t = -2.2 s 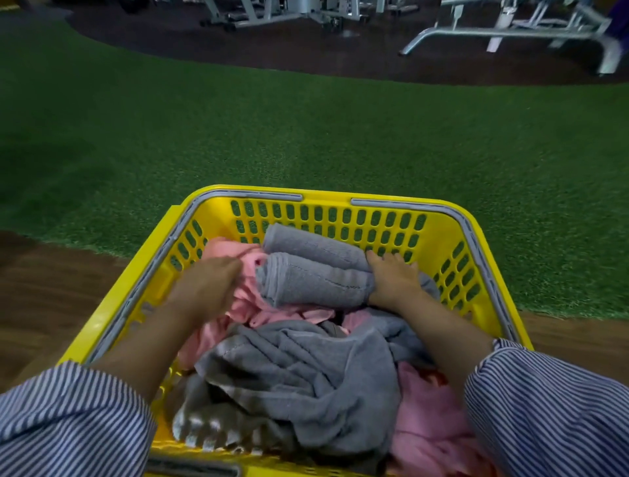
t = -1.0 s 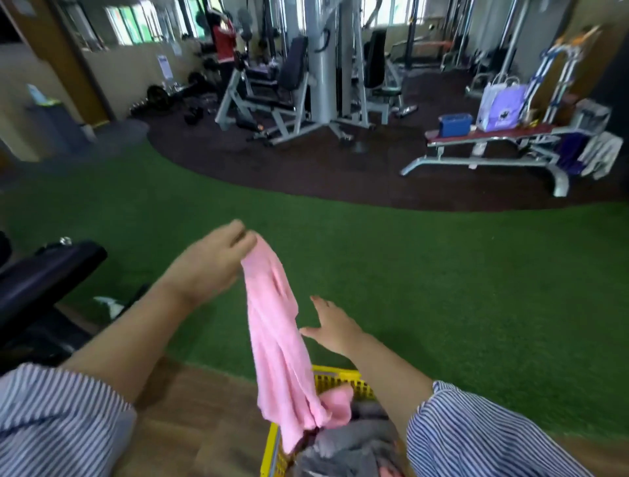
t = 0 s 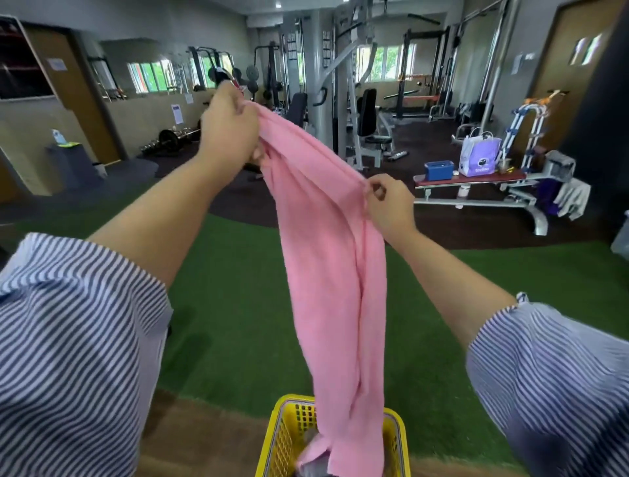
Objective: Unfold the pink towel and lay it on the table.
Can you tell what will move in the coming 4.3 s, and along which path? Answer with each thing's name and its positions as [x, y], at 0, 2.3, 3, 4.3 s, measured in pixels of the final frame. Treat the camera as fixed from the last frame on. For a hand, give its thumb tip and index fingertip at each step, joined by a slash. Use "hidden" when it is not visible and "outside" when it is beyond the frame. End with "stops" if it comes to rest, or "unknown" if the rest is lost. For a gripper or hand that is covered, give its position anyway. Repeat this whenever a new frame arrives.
pink towel: [332, 285] [353, 334] [376, 310] outside
left hand: [248, 108]/[253, 107] [363, 231]/[341, 221] [301, 201]/[301, 195] outside
right hand: [364, 189]/[364, 190] [419, 232]/[425, 249] [461, 234]/[455, 240] outside

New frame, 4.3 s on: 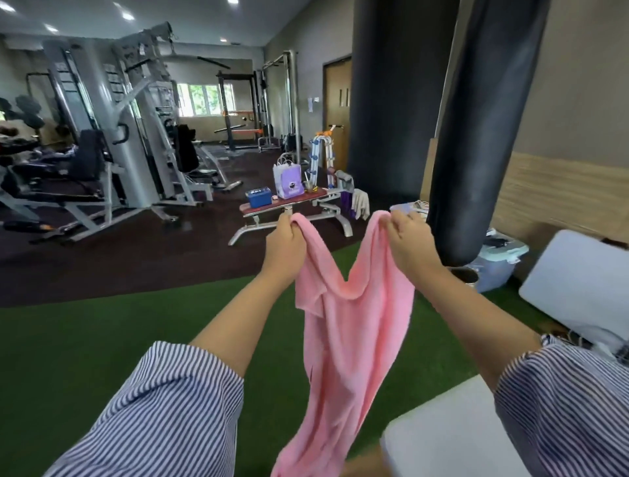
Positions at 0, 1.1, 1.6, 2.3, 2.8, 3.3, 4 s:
pink towel: [346, 339] [350, 190] [375, 257] [420, 296] [436, 275] [505, 385] outside
left hand: [289, 224]/[298, 225] [316, 117]/[321, 116] [331, 212]/[326, 216] [353, 265]/[353, 265] [404, 243]/[397, 246] [419, 405]/[424, 408] outside
right hand: [389, 217]/[390, 227] [411, 115]/[412, 130] [466, 215]/[467, 218] [527, 253]/[520, 255] [578, 230]/[562, 229] outside outside

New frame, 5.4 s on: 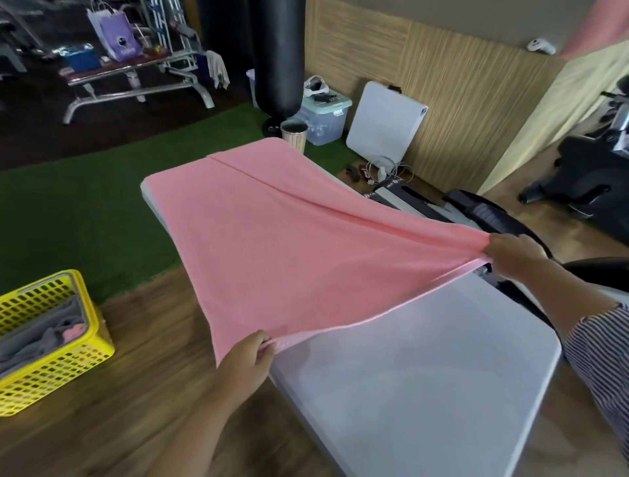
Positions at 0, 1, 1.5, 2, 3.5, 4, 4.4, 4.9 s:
pink towel: [295, 251] [319, 282] [320, 285] [324, 287] [264, 296] [264, 296] [264, 296] [246, 258]
left hand: [276, 340]/[271, 349] outside outside [453, 476]/outside [421, 202]/[412, 203] [351, 177]/[342, 178] [286, 175]/[277, 177] [208, 203]/[198, 207]
right hand: [490, 260]/[489, 249] [564, 326]/[537, 330] [569, 332]/[540, 332] [574, 345]/[542, 339] [445, 175]/[437, 180] [360, 139]/[362, 143] [287, 131]/[287, 137] [199, 152]/[202, 155]

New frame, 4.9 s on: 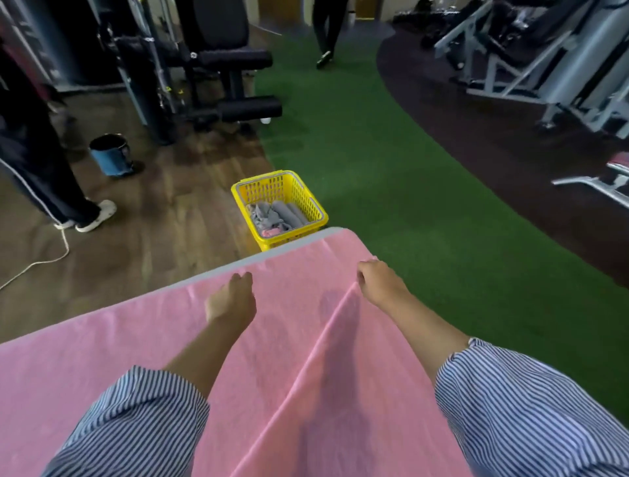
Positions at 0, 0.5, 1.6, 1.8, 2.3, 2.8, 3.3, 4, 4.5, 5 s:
pink towel: [265, 369] [259, 353] outside outside outside outside outside outside outside outside
left hand: [243, 289]/[244, 279] [211, 282]/[217, 278] [114, 405]/[107, 380] outside unknown
right hand: [366, 275]/[363, 280] [345, 236]/[346, 233] [215, 340]/[217, 331] [120, 437]/[129, 415] outside outside outside outside outside outside

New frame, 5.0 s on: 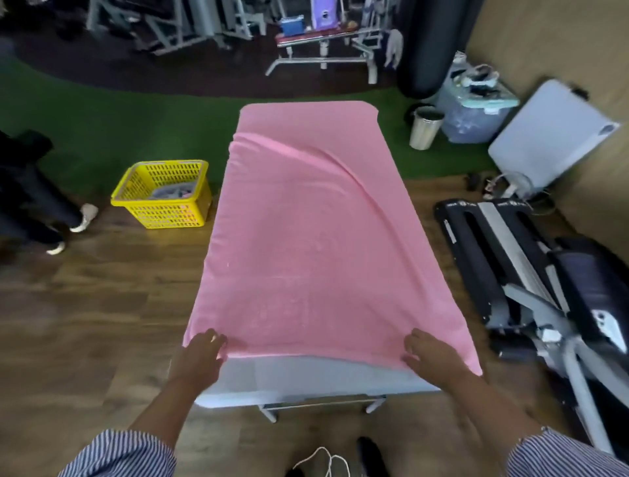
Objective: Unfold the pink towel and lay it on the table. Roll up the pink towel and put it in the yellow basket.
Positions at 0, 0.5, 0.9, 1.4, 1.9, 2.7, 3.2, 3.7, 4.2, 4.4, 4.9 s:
left hand: [208, 383]/[219, 357] [204, 390]/[209, 380] [178, 401]/[203, 387] [191, 399]/[199, 379] [167, 405]/[191, 380] [176, 378]/[196, 361] [202, 382]/[210, 370] [178, 405]/[199, 383] [202, 387]/[207, 377] [198, 388]/[209, 372] [194, 380]/[208, 362]
right hand: [405, 355]/[410, 348] [456, 393]/[451, 373] [465, 384]/[452, 373] [471, 385]/[464, 374] [473, 371]/[470, 370] [462, 376]/[457, 366] [460, 381]/[453, 369] [463, 377]/[463, 381] [461, 379]/[457, 367] [466, 375]/[456, 361] [463, 357]/[455, 352]

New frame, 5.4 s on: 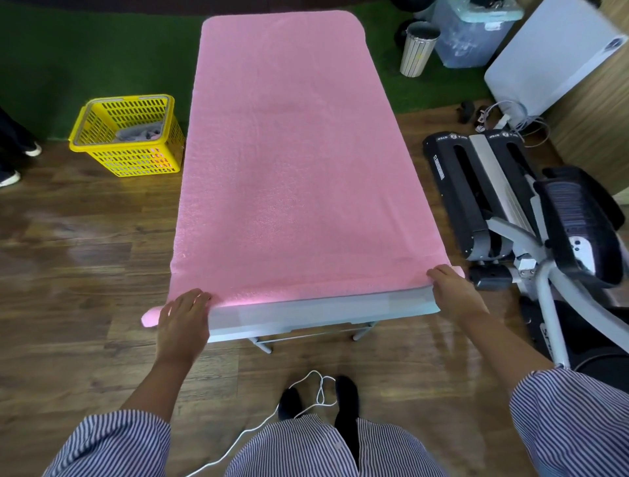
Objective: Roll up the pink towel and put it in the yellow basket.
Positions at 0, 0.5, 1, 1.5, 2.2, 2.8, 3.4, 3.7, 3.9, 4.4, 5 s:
pink towel: [293, 162] [306, 161] [314, 159] [314, 158] [301, 159] [288, 158] [288, 159] [288, 159] [286, 159] stops
left hand: [196, 316]/[207, 302] [189, 327]/[205, 304] [200, 320]/[207, 303] [193, 315]/[206, 294] [188, 325]/[212, 297] [187, 307]/[190, 300] [176, 292]/[180, 291] [178, 306]/[179, 296] [181, 295]/[183, 300] [184, 292]/[186, 289] [187, 289]/[190, 290]
right hand: [439, 286]/[430, 278] [444, 292]/[434, 283] [438, 285]/[429, 275] [435, 283]/[427, 272] [433, 271]/[432, 279] [435, 283]/[430, 271] [431, 276]/[427, 269] [436, 279]/[428, 270] [437, 276]/[431, 274] [446, 280]/[436, 267] [436, 276]/[435, 274]

